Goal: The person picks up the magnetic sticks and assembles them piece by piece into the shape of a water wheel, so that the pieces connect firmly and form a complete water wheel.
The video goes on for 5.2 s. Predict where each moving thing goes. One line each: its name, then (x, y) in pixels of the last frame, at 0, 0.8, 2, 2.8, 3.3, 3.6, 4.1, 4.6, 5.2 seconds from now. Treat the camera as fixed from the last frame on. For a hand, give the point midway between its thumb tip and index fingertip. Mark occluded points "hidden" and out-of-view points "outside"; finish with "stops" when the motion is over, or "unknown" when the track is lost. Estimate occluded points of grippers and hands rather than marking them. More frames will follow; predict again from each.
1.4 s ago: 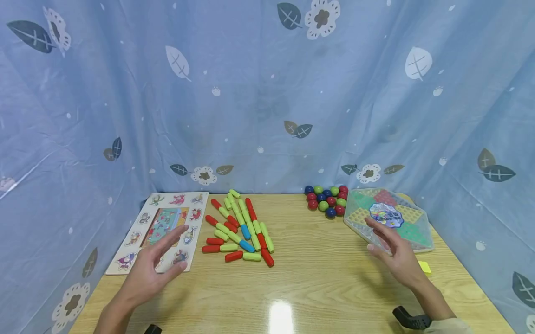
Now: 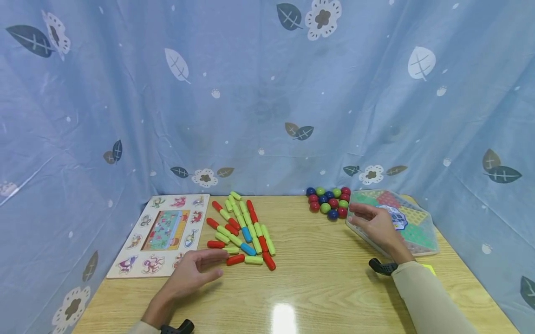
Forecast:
red magnetic ball: (342, 212) (341, 213) (344, 232) (319, 266) (300, 277) (291, 280) (287, 284) (282, 292) (280, 305)
red magnetic stick: (236, 260) (237, 259) (226, 263) (233, 270) (265, 291) (270, 286) (270, 287) (265, 293) (266, 299)
lime green magnetic stick: (253, 260) (253, 260) (244, 261) (242, 277) (236, 271) stops
left hand: (225, 263) (237, 261) (231, 264) (241, 271) (274, 293) (278, 287) (278, 289) (281, 293) (283, 304)
right hand: (351, 212) (344, 212) (346, 232) (321, 267) (301, 278) (292, 283) (287, 286) (283, 292) (273, 263)

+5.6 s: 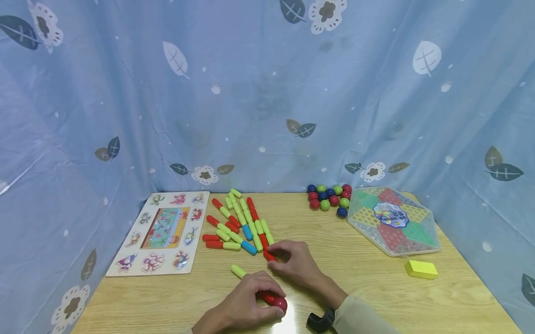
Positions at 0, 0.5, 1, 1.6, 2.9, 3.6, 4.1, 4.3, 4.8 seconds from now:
red magnetic ball: (280, 305) (279, 302) (276, 289) (276, 287) (275, 292) stops
red magnetic stick: (267, 298) (266, 298) (281, 270) (278, 268) (274, 269) (270, 272) stops
red magnetic stick: (270, 257) (278, 257) (301, 267) (294, 286) (289, 284) (287, 284) stops
lime green magnetic stick: (271, 238) (271, 238) (271, 238) (271, 238) (271, 238) (271, 238) (269, 240) (270, 241) (283, 243)
left hand: (286, 307) (287, 309) (283, 293) (282, 292) (282, 297) stops
right hand: (268, 259) (276, 258) (300, 269) (292, 286) (290, 280) (276, 241) (269, 243) (271, 243) (282, 245)

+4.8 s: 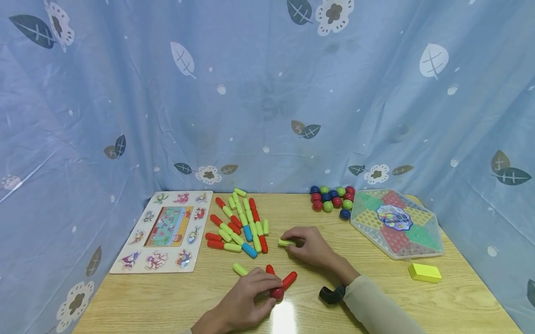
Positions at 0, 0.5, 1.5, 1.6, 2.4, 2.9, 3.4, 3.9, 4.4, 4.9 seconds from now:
red magnetic ball: (278, 292) (281, 292) (282, 293) (282, 293) (283, 298) (283, 303) (281, 303) (281, 302) (281, 303) (287, 301)
red magnetic stick: (270, 271) hidden hidden hidden (270, 296) (268, 304) (267, 303) (267, 303) (266, 303) (272, 306)
red magnetic stick: (289, 280) (284, 274) (280, 273) (280, 273) (277, 274) (275, 277) (273, 277) (273, 276) hidden hidden
lime green magnetic stick: (286, 243) (307, 269) (297, 284) (297, 284) (295, 286) (296, 290) (294, 289) (294, 288) (294, 289) (293, 284)
lime green magnetic stick: (266, 227) (266, 227) (266, 227) (266, 227) (266, 227) (266, 227) (266, 227) (265, 226) (276, 229) (305, 259)
left hand: (282, 297) (286, 297) (287, 298) (287, 298) (288, 301) (287, 308) (286, 307) (286, 307) (286, 308) (289, 304)
right hand: (285, 245) (306, 270) (294, 288) (294, 287) (298, 275) (286, 237) (271, 226) (264, 229) (276, 229) (304, 257)

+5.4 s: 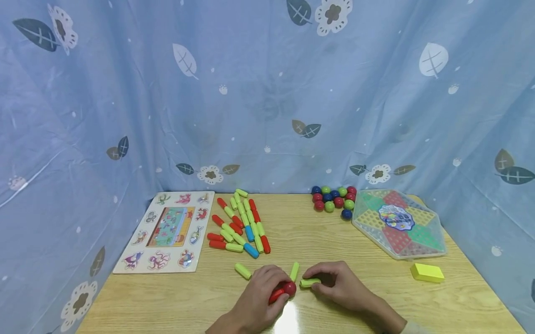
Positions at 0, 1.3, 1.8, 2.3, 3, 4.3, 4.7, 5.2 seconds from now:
red magnetic ball: (289, 289) (292, 301) (292, 301) (286, 304) (281, 299) (282, 299) stops
red magnetic stick: (276, 296) (284, 320) (289, 322) (288, 323) (287, 318) stops
red magnetic stick: hidden (277, 298) (275, 303) (271, 312) (268, 310) (268, 309) stops
red magnetic stick: (266, 245) (266, 245) (266, 245) (266, 245) (266, 245) (276, 241) (290, 253) (309, 277)
lime green magnetic stick: (294, 272) (284, 272) hidden hidden hidden (270, 295) stops
lime green magnetic stick: (310, 283) (302, 285) (298, 283) (289, 285) (278, 279) stops
left hand: (292, 291) (292, 302) (294, 304) (287, 308) (282, 303) stops
right hand: (309, 284) (302, 285) (298, 279) (288, 254) (263, 245) (272, 242) (288, 254) (307, 279)

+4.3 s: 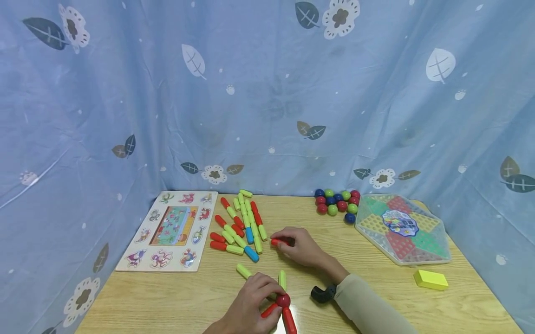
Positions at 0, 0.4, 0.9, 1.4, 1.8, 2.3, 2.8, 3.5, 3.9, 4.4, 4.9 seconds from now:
red magnetic ball: (283, 301) (283, 299) (284, 297) (284, 297) (284, 299) (279, 313) (271, 324) (268, 327) (271, 318) (283, 291) (291, 276)
red magnetic stick: (289, 321) (288, 321) (290, 318) (291, 318) (292, 320) (282, 328) (274, 333) (273, 331) (273, 330) (289, 312) (300, 293)
red magnetic stick: (269, 311) (269, 310) (270, 307) (271, 307) (271, 309) (264, 323) (255, 332) (255, 333) (255, 326) (270, 301) (281, 285)
red magnetic stick: (278, 242) (293, 255) (312, 279) (297, 287) (297, 289) (293, 301) (288, 315) (285, 319) (287, 308) (296, 281) (302, 265)
lime green magnetic stick: (272, 297) (272, 296) (272, 294) hidden hidden hidden (261, 316) (257, 318) (259, 312) hidden hidden
lime green magnetic stick: (283, 280) (283, 279) (282, 277) (283, 277) (282, 278) (278, 290) (274, 300) (272, 304) (272, 295) (281, 272) (287, 258)
lime green magnetic stick: (244, 272) (244, 272) (244, 272) (244, 272) (244, 272) (244, 272) (244, 272) (245, 269) (269, 261) (307, 263) (311, 276)
left hand: (285, 304) (285, 305) (286, 303) (286, 302) (287, 304) (283, 315) (275, 324) (273, 328) (274, 319) (285, 296) (294, 279)
right hand: (274, 243) (290, 256) (310, 281) (296, 291) (296, 292) (288, 265) (258, 271) (248, 272) (271, 261) (309, 263) (315, 276)

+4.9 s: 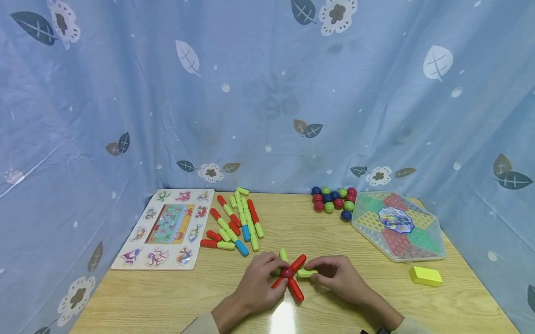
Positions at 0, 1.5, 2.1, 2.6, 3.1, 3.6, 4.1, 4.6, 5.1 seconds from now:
red magnetic stick: (296, 290) (297, 286) (290, 287) (284, 288) (275, 284) (273, 271) hidden hidden hidden
red magnetic stick: (277, 283) (279, 279) (276, 273) hidden hidden hidden hidden hidden (272, 247)
red magnetic stick: (298, 263) (299, 260) (304, 265) (305, 272) (301, 278) (299, 279) (294, 278) (291, 283) (288, 286)
lime green magnetic stick: hidden (278, 268) hidden hidden (283, 251) (288, 250) (288, 251) (288, 253) (291, 256)
lime green magnetic stick: (283, 256) (285, 253) (293, 253) (297, 257) (298, 261) (301, 264) (299, 264) (298, 267) (297, 273)
lime green magnetic stick: (307, 274) (305, 272) (303, 280) (299, 286) (290, 288) (288, 288) (281, 284) (277, 288) (274, 289)
dark blue magnetic ball: (346, 216) (346, 216) (346, 216) (346, 216) (342, 219) (316, 259) (315, 263) (313, 267) (314, 276)
left hand: (290, 277) (291, 274) (292, 271) stops
right hand: (310, 274) (307, 275) (339, 238) (349, 212) (341, 221) (317, 259) (314, 263) (313, 267) (321, 260)

